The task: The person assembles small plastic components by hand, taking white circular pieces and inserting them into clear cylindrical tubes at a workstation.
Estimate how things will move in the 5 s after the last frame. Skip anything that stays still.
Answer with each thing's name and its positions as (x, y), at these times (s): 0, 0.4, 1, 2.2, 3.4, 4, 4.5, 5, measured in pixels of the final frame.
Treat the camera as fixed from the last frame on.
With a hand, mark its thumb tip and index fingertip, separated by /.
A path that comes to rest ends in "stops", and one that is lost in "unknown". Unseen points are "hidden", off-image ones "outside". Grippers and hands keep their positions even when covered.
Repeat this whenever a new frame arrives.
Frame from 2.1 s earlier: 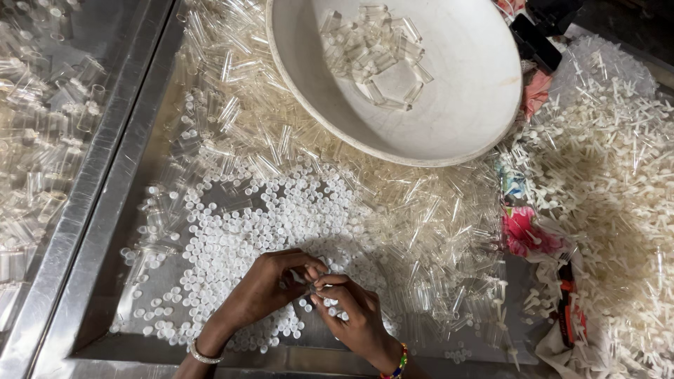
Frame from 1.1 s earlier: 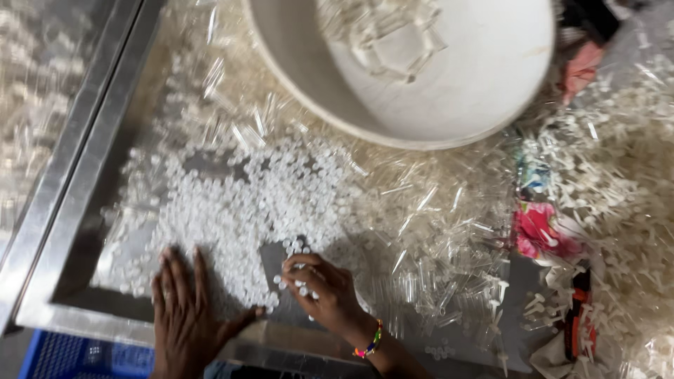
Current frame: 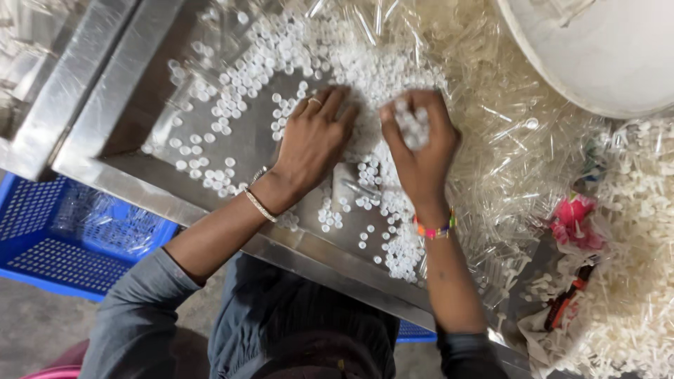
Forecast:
bunch of clear tubes with white caps: (412, 124) (416, 155) (422, 197) (418, 213) (414, 217) (435, 215) (390, 221) hidden
left hand: (342, 124)/(351, 102) (341, 123)/(342, 120) (382, 195)/(395, 184) (356, 133)/(362, 127) (384, 194)/(392, 180) (379, 157)/(384, 151) (381, 151)/(384, 142) (373, 154)/(377, 146)
right hand: (390, 115)/(401, 107) (311, 65)/(305, 41) (407, 181)/(412, 167) (400, 189)/(414, 185) (403, 205)/(417, 195) (410, 201)/(427, 191) (388, 213)/(399, 204) unknown

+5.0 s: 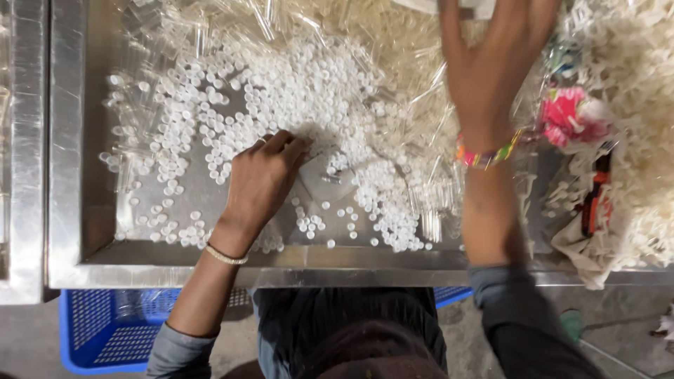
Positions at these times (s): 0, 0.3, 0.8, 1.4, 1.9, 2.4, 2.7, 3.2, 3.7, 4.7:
bunch of clear tubes with white caps: hidden hidden hidden hidden hidden (373, 192) (374, 188) (360, 196) (383, 168) (383, 192)
left hand: (303, 156)/(304, 146) (293, 162)/(309, 146) (335, 175)/(341, 163) (342, 186)/(348, 168) (343, 187)/(350, 172) (345, 194)/(345, 179) (343, 194)/(344, 178) (301, 157)/(302, 141) (291, 143)/(289, 134) (346, 188)/(350, 168)

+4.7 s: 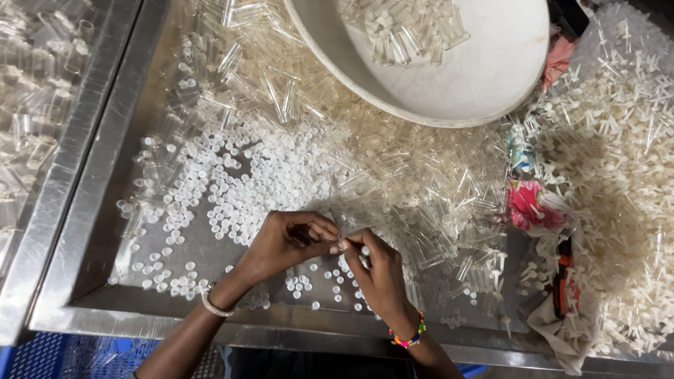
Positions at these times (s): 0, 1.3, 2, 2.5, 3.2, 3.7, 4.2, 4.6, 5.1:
bunch of clear tubes with white caps: (363, 255) (347, 186) (363, 208) (371, 222) (337, 250) (328, 182) (317, 197) (364, 227) (318, 239)
small white round cap: hidden hidden hidden hidden hidden (313, 219) (320, 240) (322, 237) hidden
left hand: (331, 249)/(336, 231) (295, 207)/(292, 204) (329, 247)/(327, 232) (326, 243)/(320, 232) (286, 206)/(282, 200) (305, 219)/(310, 210) (316, 248)/(317, 234) (318, 245)/(315, 232) (282, 214)/(284, 193)
right hand: (347, 246)/(349, 243) (335, 179)/(339, 168) (345, 195)/(342, 188) (340, 209)/(345, 198) (319, 242)/(323, 231) (328, 175)/(322, 167) (318, 192)/(305, 179) (340, 221)/(343, 211) (306, 224)/(321, 228)

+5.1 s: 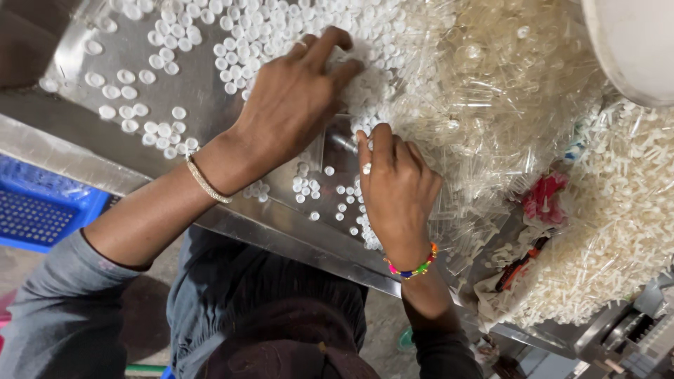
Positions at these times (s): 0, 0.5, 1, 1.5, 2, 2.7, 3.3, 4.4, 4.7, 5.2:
bunch of clear tubes with white caps: (368, 160) (458, 137) (437, 179) (386, 186) (464, 138) (442, 156) (425, 171) (375, 153) (354, 135) (514, 169)
left hand: (334, 106)/(352, 79) (344, 95)/(331, 92) (372, 161)/(374, 156) (346, 133)/(360, 120) (343, 103)/(347, 90) (349, 105)/(355, 91) (373, 163)/(383, 161) (346, 150)/(364, 133) (358, 109)/(373, 93) (354, 99)/(357, 91)
right hand: (360, 135)/(378, 148) (428, 107)/(440, 111) (406, 147)/(427, 132) (360, 160)/(378, 152) (450, 128)/(461, 118) (451, 115)/(441, 95) (399, 152)/(423, 139) (372, 157)/(383, 138) (354, 143)/(373, 123) (485, 137)/(494, 146)

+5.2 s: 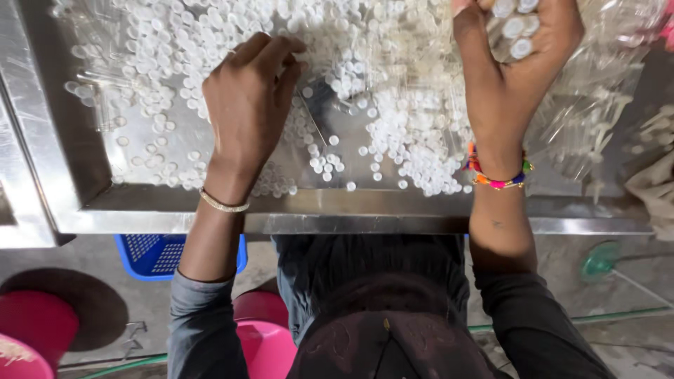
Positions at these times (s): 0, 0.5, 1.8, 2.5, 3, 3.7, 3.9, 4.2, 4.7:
bunch of clear tubes with white caps: (516, 23) (371, 43) (388, 116) (398, 117) (395, 132) (430, 130) (364, 126) (353, 130) (372, 63)
left hand: (298, 58)/(295, 48) (326, 74)/(328, 60) (301, 64)/(297, 54) (328, 108)/(344, 94) (294, 69)/(303, 61) (346, 117)/(337, 101) (329, 109)/(323, 84) (305, 89)/(303, 79) (318, 68)/(319, 55)
right hand: (456, 7)/(470, 11) (384, 35)/(358, 14) (345, 89)/(352, 77) (372, 107)/(369, 91) (368, 120)/(367, 105) (380, 115)/(390, 105) (348, 115)/(346, 103) (329, 118)/(331, 107) (360, 61)/(363, 46)

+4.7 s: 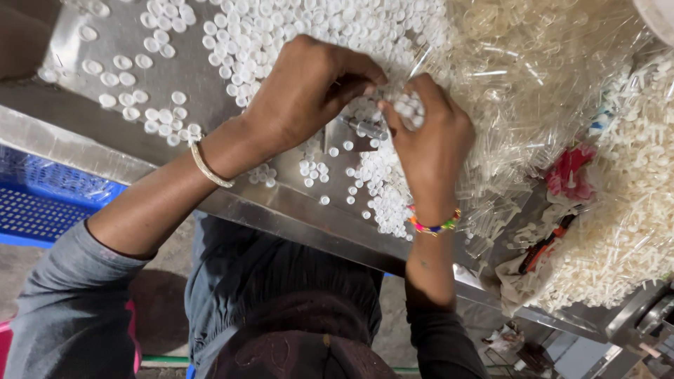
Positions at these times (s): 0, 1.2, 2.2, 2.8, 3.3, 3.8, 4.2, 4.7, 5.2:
bunch of clear tubes with white caps: (406, 107) (400, 154) outside hidden hidden hidden hidden hidden hidden
handful of clear tubes: hidden hidden hidden (559, 45) outside outside (545, 35) (504, 162) (508, 164)
few clear tubes with white caps: hidden hidden hidden hidden hidden hidden hidden (472, 27) (515, 86)
left hand: (371, 88)/(379, 78) (346, 78)/(345, 73) (357, 83)/(347, 83) (364, 73)/(374, 60) (427, 43)/(455, 13) (413, 87)/(433, 74) (428, 78)/(439, 61) (504, 41)/(482, 43) (532, 103)/(543, 69)
right hand: (396, 100)/(409, 90) (364, 131)/(383, 123) outside (542, 30)/(564, 6) outside outside (526, 43)/(557, 25) (525, 145)/(515, 135) (531, 151)/(519, 138)

